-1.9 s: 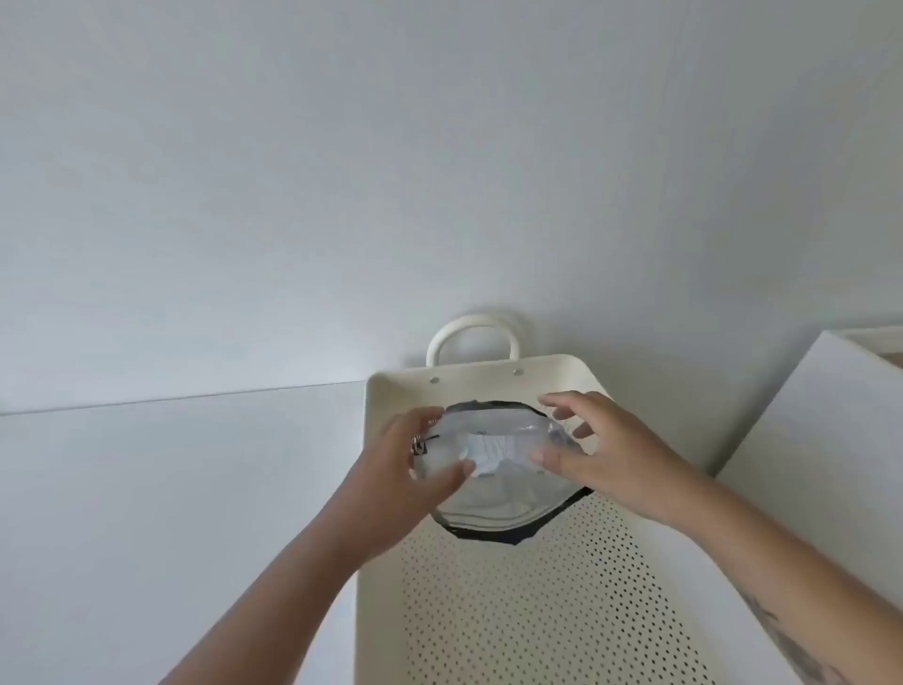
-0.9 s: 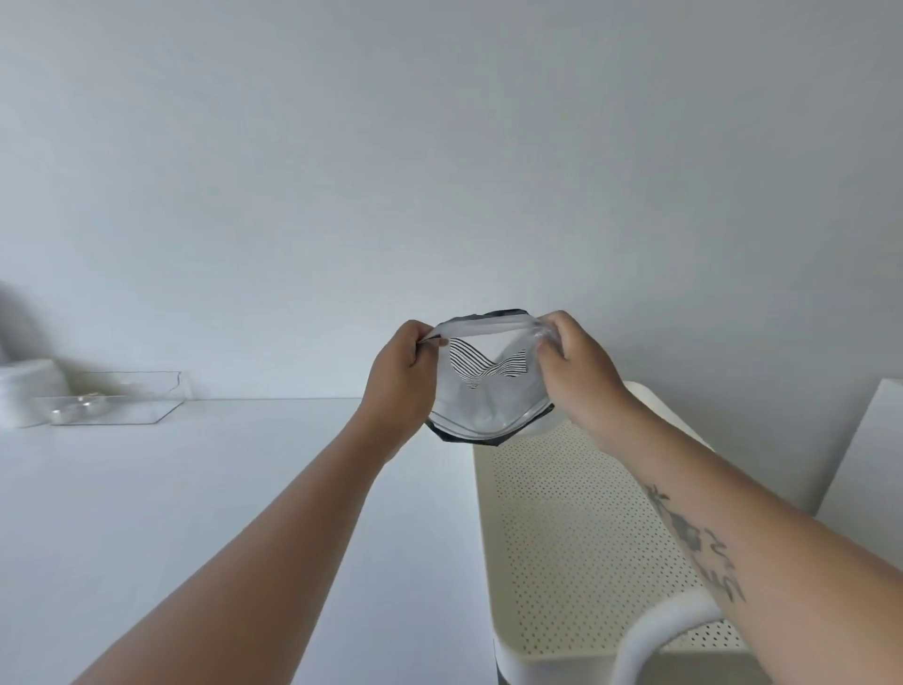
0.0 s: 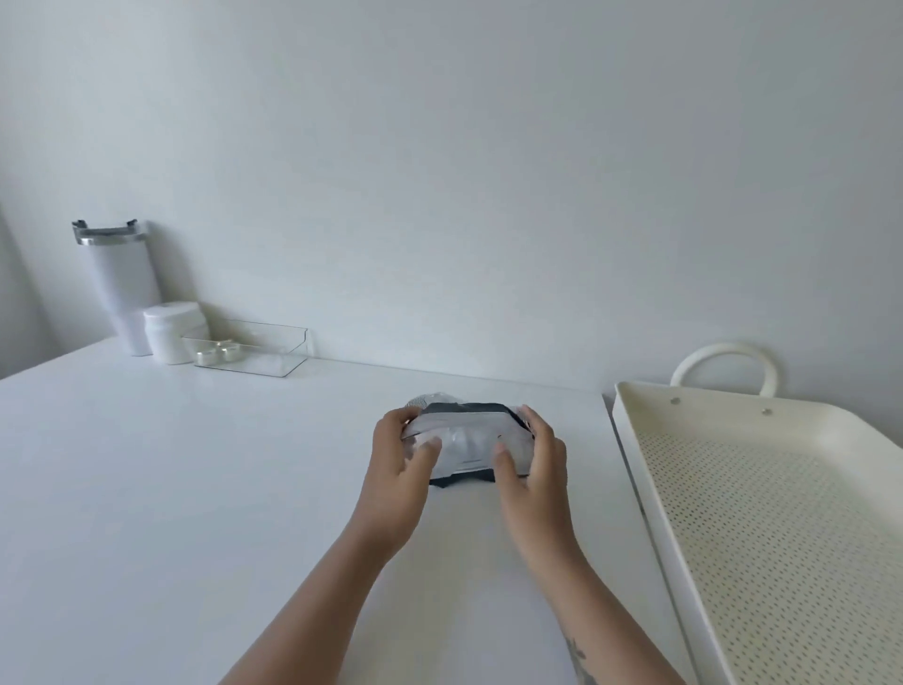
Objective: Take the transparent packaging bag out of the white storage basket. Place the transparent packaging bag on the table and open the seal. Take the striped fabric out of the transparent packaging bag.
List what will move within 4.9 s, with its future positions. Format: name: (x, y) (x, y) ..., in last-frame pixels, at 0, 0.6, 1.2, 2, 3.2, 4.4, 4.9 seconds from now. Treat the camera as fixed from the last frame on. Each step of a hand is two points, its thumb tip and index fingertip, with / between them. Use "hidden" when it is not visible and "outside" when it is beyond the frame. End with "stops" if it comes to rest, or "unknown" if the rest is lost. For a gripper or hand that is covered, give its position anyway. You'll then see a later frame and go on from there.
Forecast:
transparent zip bag with black stripes: (467, 439) (465, 442) (462, 454) (457, 449) (444, 421) (438, 440) (436, 448)
left hand: (434, 439)/(428, 415) (402, 417)/(416, 437) (401, 428)/(400, 428) (391, 432)/(394, 428) (405, 423)/(382, 384) (439, 463)/(423, 471) (450, 468)/(445, 471)
right hand: (499, 448)/(515, 408) (537, 429)/(522, 436) (527, 439)/(528, 443) (531, 433)/(526, 438) (477, 459)/(514, 397) (489, 452)/(484, 454) (480, 457)/(482, 454)

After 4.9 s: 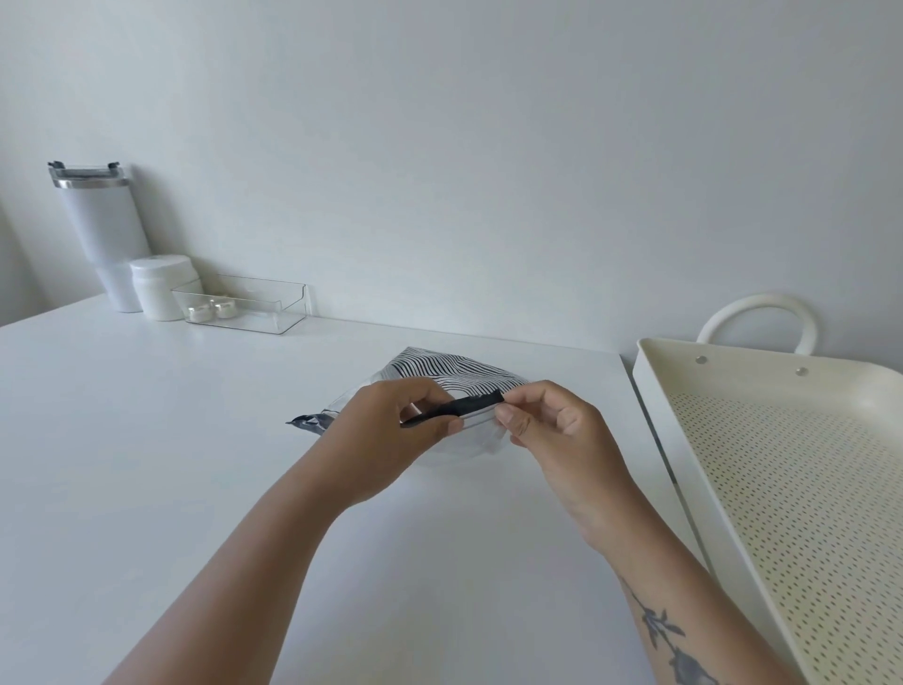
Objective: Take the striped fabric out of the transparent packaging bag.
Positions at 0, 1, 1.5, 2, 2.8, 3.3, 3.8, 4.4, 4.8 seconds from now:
right hand: (495, 406)/(496, 403) (467, 444)/(470, 421) (473, 435)/(472, 425) (485, 414)/(482, 418) (486, 413)/(482, 420) (483, 416)/(480, 424) (486, 426)/(483, 421) (498, 417)/(498, 421) (488, 422)/(486, 424)

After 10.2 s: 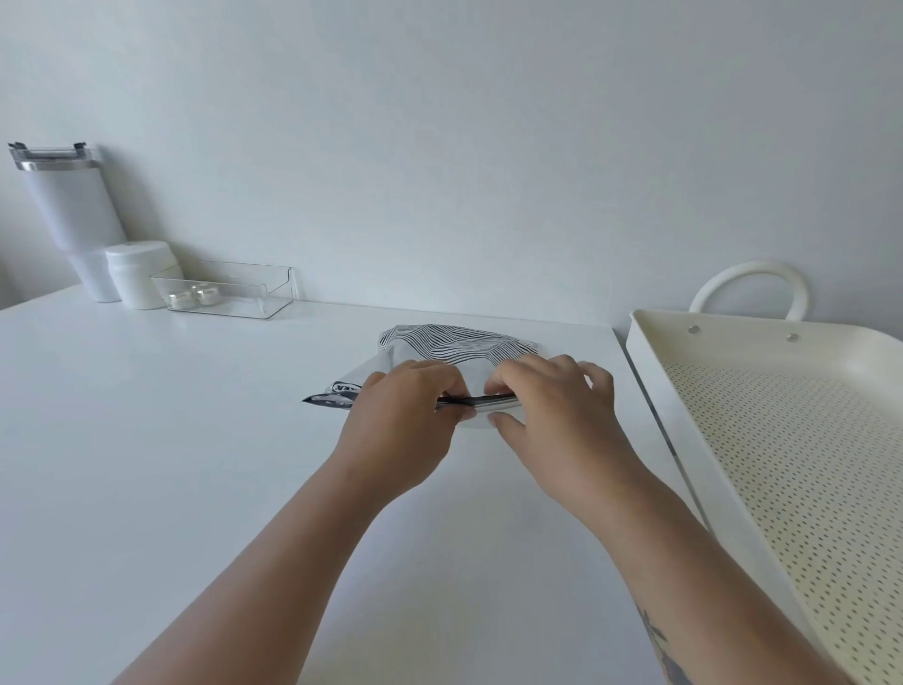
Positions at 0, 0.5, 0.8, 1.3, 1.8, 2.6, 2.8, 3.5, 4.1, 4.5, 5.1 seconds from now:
left hand: (464, 399)/(468, 408) (461, 396)/(462, 408) (477, 403)/(472, 406) (462, 401)/(462, 410) (472, 409)/(464, 402) (468, 404)/(464, 401) (458, 394)/(456, 404) (459, 390)/(461, 400) (446, 392)/(448, 403) (441, 390)/(440, 399) (457, 393)/(457, 397)
right hand: (494, 402)/(490, 394) (509, 395)/(501, 398) (505, 391)/(495, 405) (515, 393)/(504, 406) (511, 397)/(500, 409) (495, 396)/(494, 406) (492, 396)/(491, 406) (486, 394)/(486, 398) (480, 406)/(477, 396) (498, 390)/(494, 397) (482, 392)/(480, 398)

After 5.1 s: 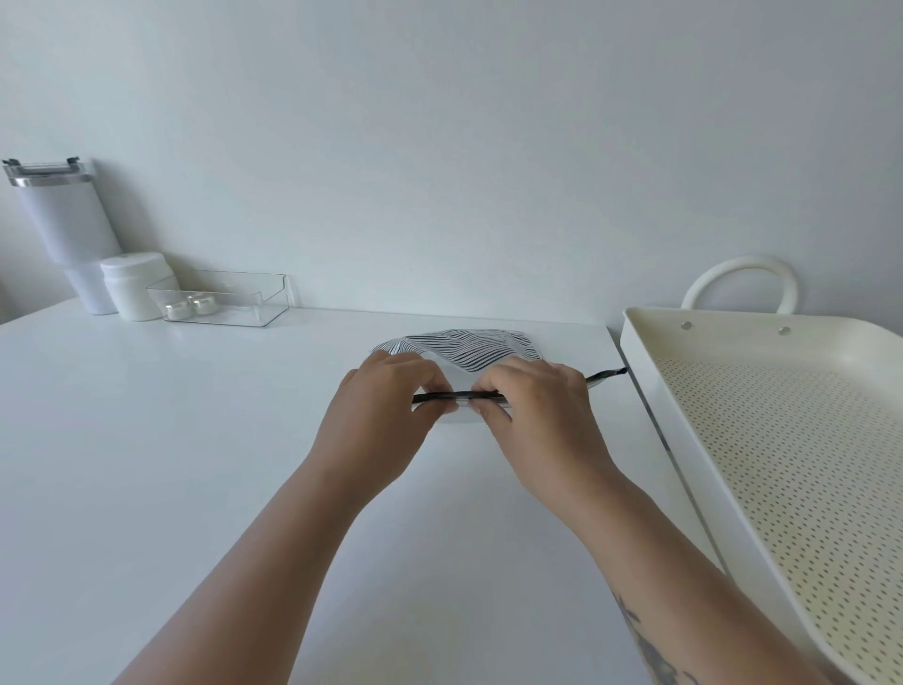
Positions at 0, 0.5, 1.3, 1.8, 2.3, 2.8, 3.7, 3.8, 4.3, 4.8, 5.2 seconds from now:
left hand: (451, 395)/(451, 400) (463, 404)/(458, 382) (442, 395)/(445, 402) (445, 387)/(442, 394) (448, 384)/(447, 393) (455, 390)/(445, 388) (462, 391)/(461, 390) (467, 397)/(463, 392) (454, 391)/(452, 400) (458, 393)/(448, 404) (466, 405)/(462, 392)
right hand: (475, 394)/(474, 400) (489, 388)/(485, 393) (474, 399)/(470, 386) (482, 390)/(475, 385) (486, 381)/(486, 383) (484, 382)/(487, 394) (481, 390)/(485, 394) (480, 391)/(483, 394) (480, 393)/(475, 385) (474, 394)/(475, 391) (481, 395)/(484, 402)

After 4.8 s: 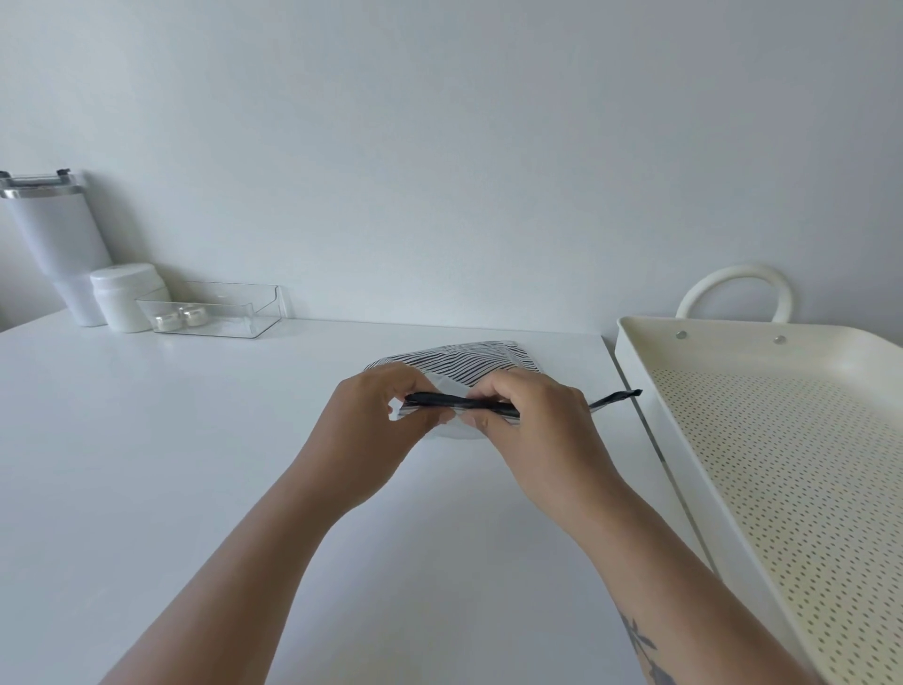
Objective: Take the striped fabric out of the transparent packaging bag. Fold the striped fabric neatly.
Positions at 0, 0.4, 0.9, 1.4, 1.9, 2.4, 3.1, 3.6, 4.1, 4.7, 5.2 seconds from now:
transparent zip bag with black stripes: (457, 387) (460, 390) (458, 389) (457, 390) (451, 392) (455, 392) (453, 391) (465, 389) (449, 386) (447, 437) (471, 457)
left hand: (448, 407)/(438, 419) (456, 419)/(451, 407) (443, 408)/(436, 398) (425, 398)/(412, 405) (431, 406)/(422, 412) (437, 401)/(433, 414) (426, 423)/(423, 432) (456, 428)/(453, 429) (399, 421)/(417, 412) (431, 400)/(431, 387) (425, 392)/(409, 376)
right hand: (464, 408)/(465, 405) (472, 409)/(474, 416) (486, 404)/(499, 417) (484, 413)/(504, 425) (478, 418)/(491, 425) (472, 418)/(484, 427) (476, 427)/(464, 389) (521, 415)/(502, 425) (515, 409)/(501, 415) (472, 423)/(471, 377) (496, 418)/(487, 400)

